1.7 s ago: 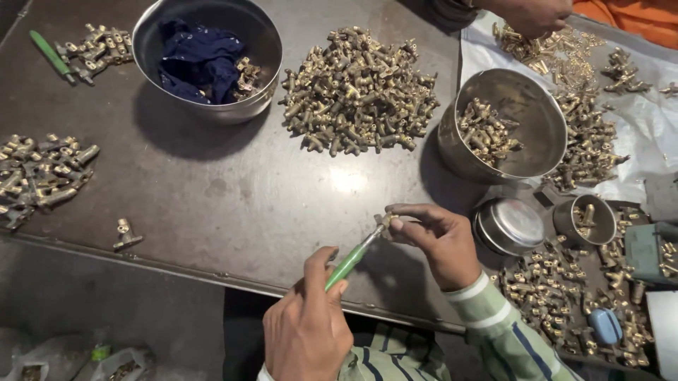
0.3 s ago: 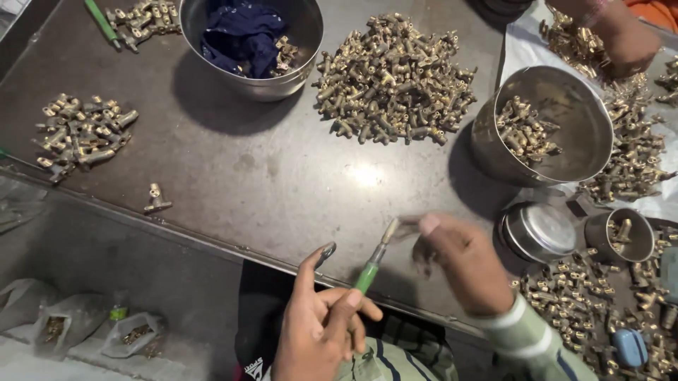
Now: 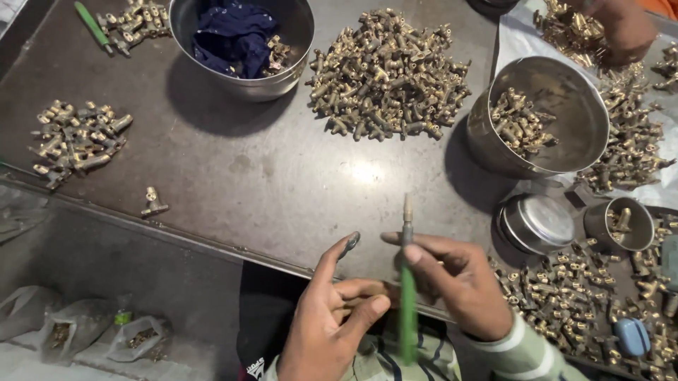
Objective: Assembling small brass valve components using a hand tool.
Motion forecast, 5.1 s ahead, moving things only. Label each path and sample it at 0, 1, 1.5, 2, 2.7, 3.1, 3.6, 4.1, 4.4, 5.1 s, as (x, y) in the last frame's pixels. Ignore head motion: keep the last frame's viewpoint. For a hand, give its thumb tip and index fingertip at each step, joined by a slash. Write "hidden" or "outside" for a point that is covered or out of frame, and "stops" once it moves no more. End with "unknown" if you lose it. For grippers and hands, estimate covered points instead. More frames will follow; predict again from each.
green-handled hand tool: (408, 296) (453, 299) (337, 265) (363, 269) (375, 272) (380, 271) (365, 268) (351, 271) (343, 260) (321, 263)
brass valve body: hidden hidden (424, 209) (431, 228) (420, 226) (422, 216) (422, 216) (413, 230) (550, 112) hidden
left hand: (382, 294)/(347, 235) (384, 299)/(386, 232) (324, 274)/(310, 244) (343, 278)/(336, 243) (350, 285)/(341, 254) (357, 275)/(350, 248) (359, 273)/(347, 233) (350, 272)/(333, 235) (341, 269)/(319, 226) (317, 271)/(292, 237)
right hand: (409, 258)/(386, 244) (436, 250)/(408, 234) (448, 203)/(424, 194) (445, 225)/(418, 202) (436, 224)/(422, 213) (438, 216)/(425, 204) (445, 210)/(427, 197) (427, 229)/(417, 217) (618, 109)/(618, 100) (413, 137)/(408, 128)

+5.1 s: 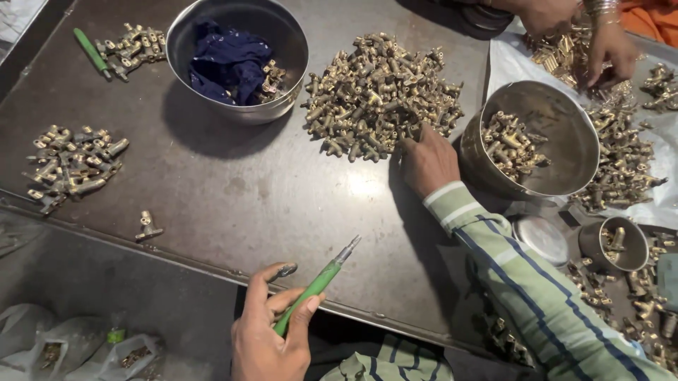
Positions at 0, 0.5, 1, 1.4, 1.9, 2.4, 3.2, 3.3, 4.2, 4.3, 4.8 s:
green-handled hand tool: (316, 287) (311, 287) (335, 273) (347, 288) (337, 297) (324, 294) (288, 332) (306, 324) (447, 340) (451, 343) (457, 342)
brass valve body: hidden (395, 201) (395, 201) (395, 201) (395, 201) (395, 232) (324, 294) (334, 277) hidden hidden hidden
small tapered brass plug: hidden hidden (401, 219) (397, 251) (385, 251) (369, 248) hidden hidden (373, 263) (375, 266) (380, 263)
left hand: (311, 295)/(287, 261) (307, 293)/(281, 264) (328, 282)/(309, 250) (331, 302)/(338, 264) (331, 304)/(319, 270) (320, 307)/(299, 272) (285, 342)/(270, 324) (303, 331)/(285, 305) (336, 325)/(341, 265) (328, 320)/(350, 261) (326, 315)/(366, 261)
right hand: (408, 156)/(404, 147) (395, 161)/(404, 155) (409, 228)/(401, 211) (408, 252)/(394, 251) (400, 244)/(384, 240) (407, 224)/(395, 219) (360, 255)/(350, 252) (349, 265)/(341, 257) (411, 297)/(388, 271) (412, 298)/(388, 275) (420, 286)/(387, 270)

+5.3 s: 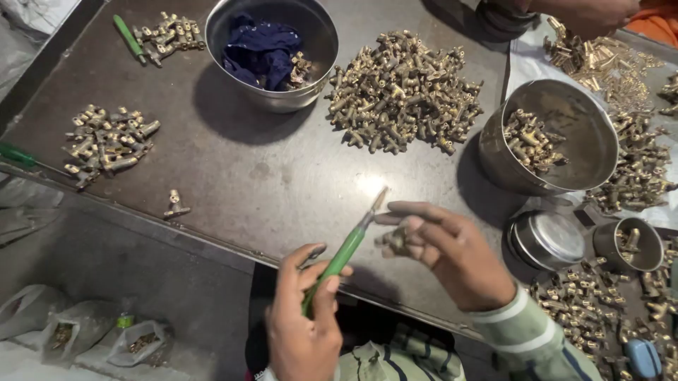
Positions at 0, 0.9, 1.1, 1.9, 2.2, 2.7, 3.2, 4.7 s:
green-handled hand tool: (341, 257) (364, 280) (357, 272) (367, 274) (366, 277) (364, 275) (355, 284) (327, 263)
brass valve body: (396, 241) (427, 233) (412, 234) (434, 206) (422, 231) (462, 194) (416, 237) hidden
small tapered brass plug: (379, 199) hidden hidden (415, 223) (413, 227) (409, 232) hidden hidden
left hand: (337, 271)/(323, 241) (342, 287)/(331, 248) (346, 282)/(336, 249) (355, 279)/(350, 248) (354, 284)/(343, 250) (348, 286)/(334, 256) (346, 287)/(331, 255) (326, 272)/(297, 244)
right hand: (407, 224)/(386, 214) (443, 229)/(425, 207) (431, 225)/(418, 218) (447, 211)/(431, 204) (444, 223)/(415, 215) (475, 203)/(460, 193) (438, 238)/(424, 224) (429, 168)/(436, 163)

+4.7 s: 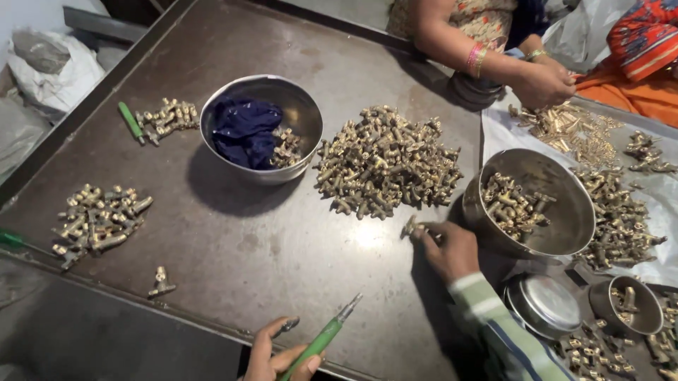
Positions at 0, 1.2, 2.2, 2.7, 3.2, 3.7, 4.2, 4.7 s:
green-handled hand tool: (321, 341) outside outside outside outside (349, 356) (374, 362) (356, 364)
brass valve body: (414, 229) (322, 373) hidden hidden hidden (427, 294) (437, 313) (415, 307)
small tapered brass plug: hidden hidden (400, 298) (396, 340) (397, 310) (405, 301) hidden hidden
left hand: (319, 352)/(290, 320) outside outside/(348, 330) outside/(382, 325) (353, 380)/(371, 318) (332, 372)/(316, 339) (344, 371)/(337, 333) (347, 378)/(333, 341)
right hand: (419, 233)/(426, 228) (398, 322)/(388, 320) (425, 346)/(405, 328) (432, 373)/(406, 348) (436, 346)/(410, 325) (444, 289)/(419, 274) (449, 308)/(425, 281) (437, 302)/(417, 283)

